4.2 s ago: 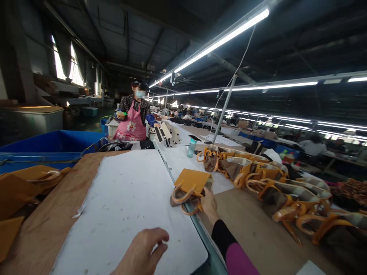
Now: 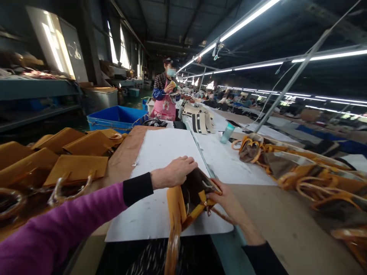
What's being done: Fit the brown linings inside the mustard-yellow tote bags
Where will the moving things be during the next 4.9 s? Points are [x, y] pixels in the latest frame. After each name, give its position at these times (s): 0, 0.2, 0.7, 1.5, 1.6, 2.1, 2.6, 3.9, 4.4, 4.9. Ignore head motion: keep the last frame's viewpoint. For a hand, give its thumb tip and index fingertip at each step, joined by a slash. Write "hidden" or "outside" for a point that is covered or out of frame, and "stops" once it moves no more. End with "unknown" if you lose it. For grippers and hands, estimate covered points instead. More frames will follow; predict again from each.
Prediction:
mustard-yellow tote bag with brown lining: [192, 199] [191, 203] [192, 195] [192, 196] [192, 195] [190, 194] stops
left hand: [184, 176]/[195, 173] [196, 182]/[206, 182] [196, 180]/[202, 179] unknown
right hand: [208, 196]/[204, 184] [208, 194]/[205, 182] [210, 184]/[208, 181] [210, 190]/[208, 181] [209, 190]/[207, 184] [209, 182]/[204, 179] [210, 177]/[207, 175] [205, 175]/[208, 181] [205, 175]/[208, 180] [200, 172]/[203, 176]

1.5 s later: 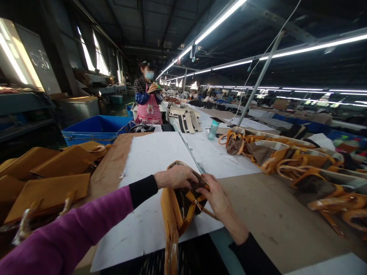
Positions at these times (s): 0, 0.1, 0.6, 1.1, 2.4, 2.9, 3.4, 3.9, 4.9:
right hand: [200, 189]/[198, 180] [199, 189]/[197, 183] [199, 181]/[193, 179] [199, 176]/[196, 174] [194, 175]/[198, 181] [194, 174]/[198, 179] [189, 172]/[193, 176] [190, 170]/[194, 177] [191, 173]/[193, 180]

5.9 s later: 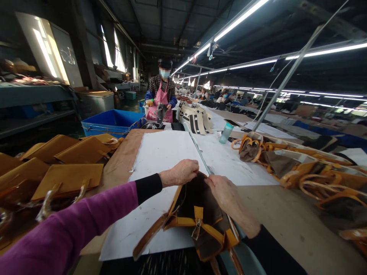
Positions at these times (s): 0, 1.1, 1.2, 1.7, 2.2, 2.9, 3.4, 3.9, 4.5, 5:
mustard-yellow tote bag with brown lining: [200, 214] [190, 209] [186, 201] [193, 199] [190, 197] [189, 196] [189, 194] [189, 195] [191, 197] [191, 198]
left hand: [194, 173]/[195, 177] [186, 178]/[191, 167] [185, 178]/[189, 170] [200, 178]/[202, 176] [199, 175]/[203, 176] [193, 175]/[194, 174] [176, 178]/[177, 170] [175, 172]/[174, 176] [187, 175]/[186, 178] [187, 174]/[187, 177]
right hand: [208, 179]/[210, 186] [196, 174]/[198, 178] [199, 176]/[201, 180] [206, 181]/[209, 189] [204, 178]/[204, 177] [202, 174]/[201, 178] [197, 172]/[197, 179] [199, 175]/[201, 182] [195, 174]/[201, 184] [194, 174]/[196, 181]

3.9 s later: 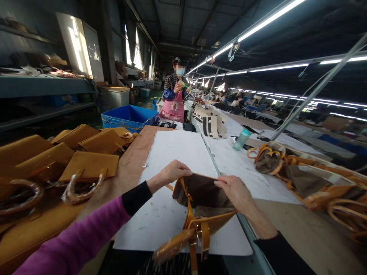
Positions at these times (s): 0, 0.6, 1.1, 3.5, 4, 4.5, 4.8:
mustard-yellow tote bag with brown lining: [204, 201] [208, 203] [206, 204] [229, 205] [220, 192] [205, 203] [204, 201]
left hand: [191, 174]/[190, 179] [204, 179]/[202, 182] [204, 179]/[203, 181] [192, 190]/[196, 182] [190, 170]/[197, 166] [193, 175]/[206, 171] [196, 176]/[199, 176]

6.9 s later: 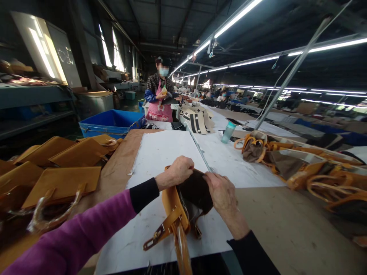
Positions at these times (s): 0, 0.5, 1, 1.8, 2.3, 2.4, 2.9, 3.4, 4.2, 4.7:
mustard-yellow tote bag with brown lining: [188, 199] [189, 199] [191, 207] [185, 209] [193, 210] [192, 210] [192, 211] [191, 209] [198, 213] [203, 219]
left hand: [188, 171]/[191, 174] [187, 178]/[191, 166] [183, 178]/[189, 177] [177, 172]/[181, 172] [186, 174]/[194, 176] [187, 174]/[194, 176] [189, 174]/[190, 178] [188, 172]/[190, 174] [176, 177]/[189, 173] [192, 176]/[198, 177]
right hand: [206, 176]/[205, 179] [201, 174]/[202, 179] [205, 183]/[208, 186] [197, 183]/[201, 188] [205, 182]/[208, 186] [205, 182]/[208, 186] [204, 183]/[207, 185] [201, 178]/[201, 178] [203, 178]/[206, 183] [213, 184]/[214, 190]

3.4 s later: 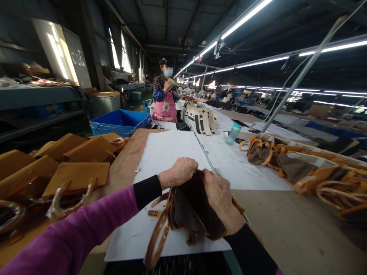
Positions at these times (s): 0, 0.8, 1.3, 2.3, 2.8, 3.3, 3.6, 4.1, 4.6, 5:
mustard-yellow tote bag with brown lining: [195, 205] [201, 210] [207, 216] [206, 216] [203, 210] [204, 210] [201, 209] [204, 214] [202, 216] [202, 217]
left hand: [193, 171]/[194, 172] [181, 174]/[193, 171] [196, 174]/[202, 175] [198, 174]/[201, 176] [196, 171]/[199, 174] [197, 169]/[199, 170] [198, 170]/[202, 165] [188, 182]/[188, 171] [195, 177]/[199, 175] [201, 177]/[202, 178]
right hand: [205, 176]/[205, 177] [208, 177]/[210, 181] [217, 183]/[218, 189] [212, 183]/[216, 187] [207, 175]/[210, 177] [207, 173]/[210, 177] [204, 173]/[205, 174] [208, 174]/[211, 180] [212, 181]/[214, 186] [210, 180]/[213, 183]

